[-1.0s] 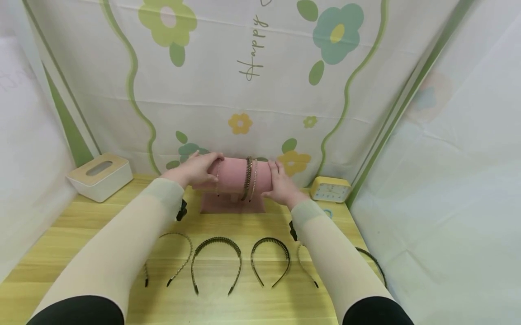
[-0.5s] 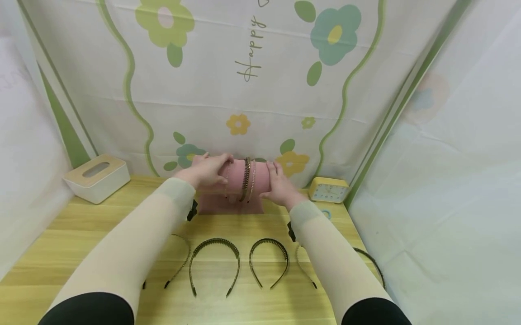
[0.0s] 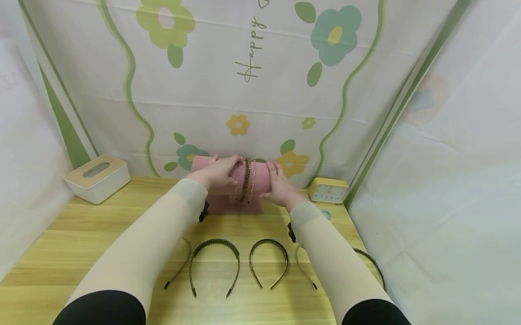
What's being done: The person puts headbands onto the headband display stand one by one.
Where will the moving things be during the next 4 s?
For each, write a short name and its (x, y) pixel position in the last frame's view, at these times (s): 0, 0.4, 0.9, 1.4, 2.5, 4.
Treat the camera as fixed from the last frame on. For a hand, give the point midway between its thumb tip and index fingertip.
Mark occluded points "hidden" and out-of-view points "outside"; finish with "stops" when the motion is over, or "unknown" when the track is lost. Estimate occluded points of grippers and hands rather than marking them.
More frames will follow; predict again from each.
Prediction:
thin gold pearl headband: (177, 257) (177, 257) (177, 257) (177, 257) (165, 256) (156, 260)
left hand: (240, 173) (242, 171) (242, 172) (200, 162) (167, 238) (155, 235)

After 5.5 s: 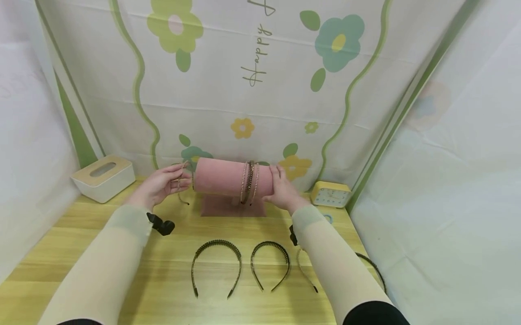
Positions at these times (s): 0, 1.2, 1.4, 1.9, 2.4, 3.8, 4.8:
thin gold pearl headband: (184, 182) (198, 174) (200, 174) (204, 174) (204, 175) (208, 179) (237, 181)
left hand: (181, 167) (202, 157) (205, 159) (209, 162) (208, 162) (211, 169) (239, 173)

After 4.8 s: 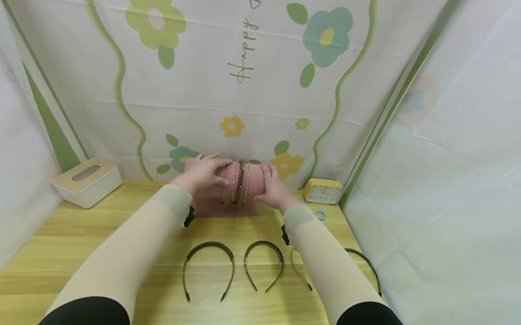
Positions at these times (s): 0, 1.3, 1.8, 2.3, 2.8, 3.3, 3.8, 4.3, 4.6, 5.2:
wide dark bronze headband: (209, 263) (209, 263) (207, 263) (208, 262) (207, 258) (199, 263) (184, 241) (156, 215) (159, 201) (177, 179)
left hand: (229, 173) (175, 202) (209, 244) (209, 246) (204, 240) (198, 245) (182, 225) (158, 196) (160, 183) (175, 159)

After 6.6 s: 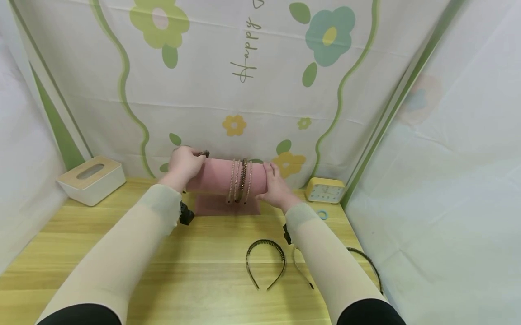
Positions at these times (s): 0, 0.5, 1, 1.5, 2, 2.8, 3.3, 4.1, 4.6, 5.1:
wide dark bronze headband: (197, 172) (204, 175) (203, 177) (204, 176) (211, 176) (225, 178) stops
left hand: (201, 154) (205, 157) (201, 154) (200, 168) (207, 168) (223, 169) (225, 169) (243, 226) (251, 249) (251, 247)

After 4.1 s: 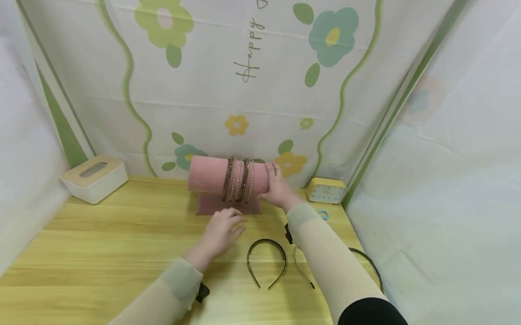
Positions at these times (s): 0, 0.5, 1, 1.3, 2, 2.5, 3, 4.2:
black toothed rhinestone headband: (266, 259) (266, 259) (265, 259) (259, 255) (236, 247) (191, 232) (164, 223) (181, 174)
left hand: (245, 225) (253, 248) (253, 247) (246, 242) (226, 235) (185, 225) (163, 206) (179, 155)

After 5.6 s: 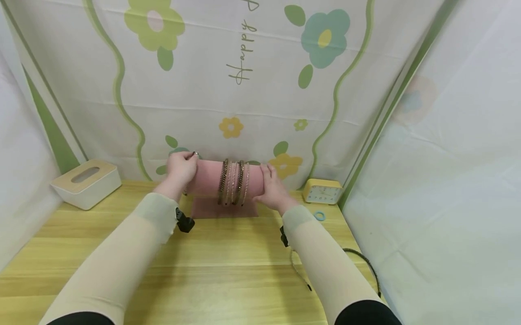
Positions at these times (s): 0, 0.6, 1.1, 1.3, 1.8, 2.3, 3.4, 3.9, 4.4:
black toothed rhinestone headband: (190, 174) (194, 175) (194, 175) (194, 175) (196, 177) (198, 178) (217, 180) stops
left hand: (192, 153) (197, 156) (192, 157) (191, 166) (193, 171) (194, 173) (212, 173) (207, 176) (196, 174)

